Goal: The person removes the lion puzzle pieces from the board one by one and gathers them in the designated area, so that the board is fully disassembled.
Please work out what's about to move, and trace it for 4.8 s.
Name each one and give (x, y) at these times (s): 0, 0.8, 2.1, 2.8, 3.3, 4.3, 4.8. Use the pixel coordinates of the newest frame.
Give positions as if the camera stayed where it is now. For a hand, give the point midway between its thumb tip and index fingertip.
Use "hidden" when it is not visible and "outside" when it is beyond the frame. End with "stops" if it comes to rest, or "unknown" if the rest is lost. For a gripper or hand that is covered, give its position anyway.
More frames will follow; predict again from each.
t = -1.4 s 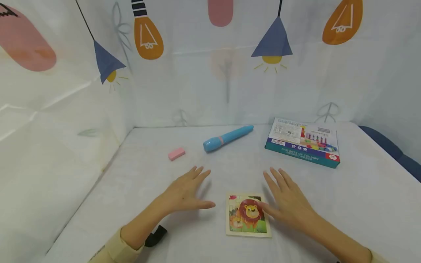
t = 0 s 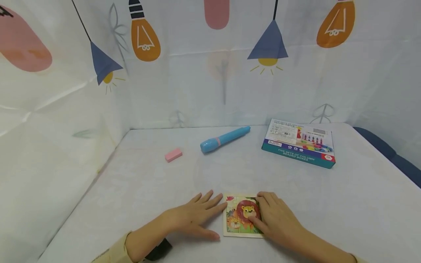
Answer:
left hand: (224, 223) (226, 226) (231, 222) (231, 223) (233, 225) stops
right hand: (254, 212) (250, 214) (247, 210) (245, 209) (245, 210) (250, 205) (260, 193)

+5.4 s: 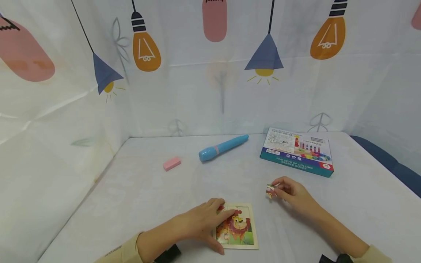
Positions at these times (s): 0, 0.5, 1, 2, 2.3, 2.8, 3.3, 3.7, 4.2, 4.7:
puzzle piece with dark leaves and mane: (271, 191) (278, 188) (281, 186) stops
right hand: (275, 190) (281, 185) (286, 183) (282, 189) (282, 189) (280, 191) (281, 191) (275, 191) (251, 209) (237, 220)

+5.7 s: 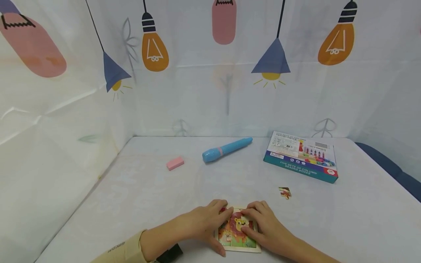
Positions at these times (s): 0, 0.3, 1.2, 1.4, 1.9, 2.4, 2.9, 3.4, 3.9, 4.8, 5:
puzzle piece with top of lion's mane: (237, 213) (237, 213) (237, 217) (237, 218) (238, 214) (238, 216) (237, 215) (239, 207) (250, 192) (268, 181) (268, 184)
left hand: (232, 234) (232, 233) (231, 229) (230, 230) (225, 246) (231, 240) stops
right hand: (241, 224) (241, 224) (246, 222) (247, 222) (247, 220) (247, 221) (246, 221) (249, 210) (260, 196) (276, 183) (277, 186)

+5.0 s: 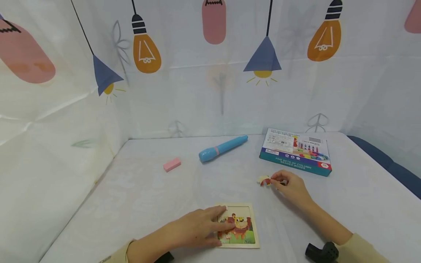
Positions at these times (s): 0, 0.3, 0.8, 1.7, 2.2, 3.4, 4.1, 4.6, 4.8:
right hand: (273, 182) (273, 183) (275, 185) (269, 189) (269, 189) (267, 188) (247, 204) (235, 220) (231, 222)

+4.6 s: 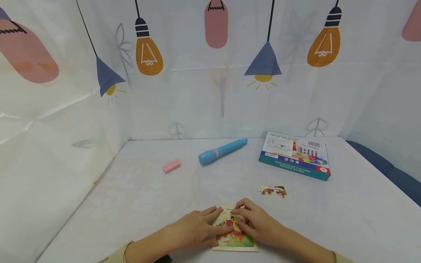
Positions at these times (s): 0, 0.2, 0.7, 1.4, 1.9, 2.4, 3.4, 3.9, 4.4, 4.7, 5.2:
cream puzzle piece with red patch: (224, 214) (224, 214) (224, 214) (224, 214) (224, 214) (222, 213) (224, 215) (225, 214) (235, 201) (244, 191) (251, 187)
left hand: (227, 241) (227, 242) (227, 245) (227, 246) (227, 245) (226, 247) (223, 247) (221, 245) (217, 238) (214, 231) (214, 230)
right hand: (234, 222) (230, 224) (229, 224) (228, 223) (228, 223) (228, 224) (228, 224) (231, 221) (241, 206) (251, 197) (257, 193)

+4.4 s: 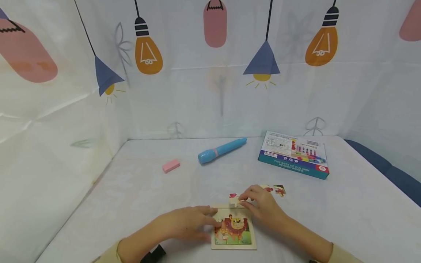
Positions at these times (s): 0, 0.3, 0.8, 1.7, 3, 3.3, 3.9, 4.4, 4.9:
wooden lion puzzle board: (234, 227) (234, 227) (234, 227) (226, 225) stops
cream puzzle piece with red patch: (234, 199) (243, 190) (251, 186) (249, 188) stops
left hand: (217, 237) (214, 230) (214, 229) (210, 226) (211, 227) (215, 230) (218, 230) (220, 233) (220, 234)
right hand: (241, 205) (250, 196) (256, 192) (256, 194) (254, 194) (254, 195) (242, 209) (231, 228) (230, 231)

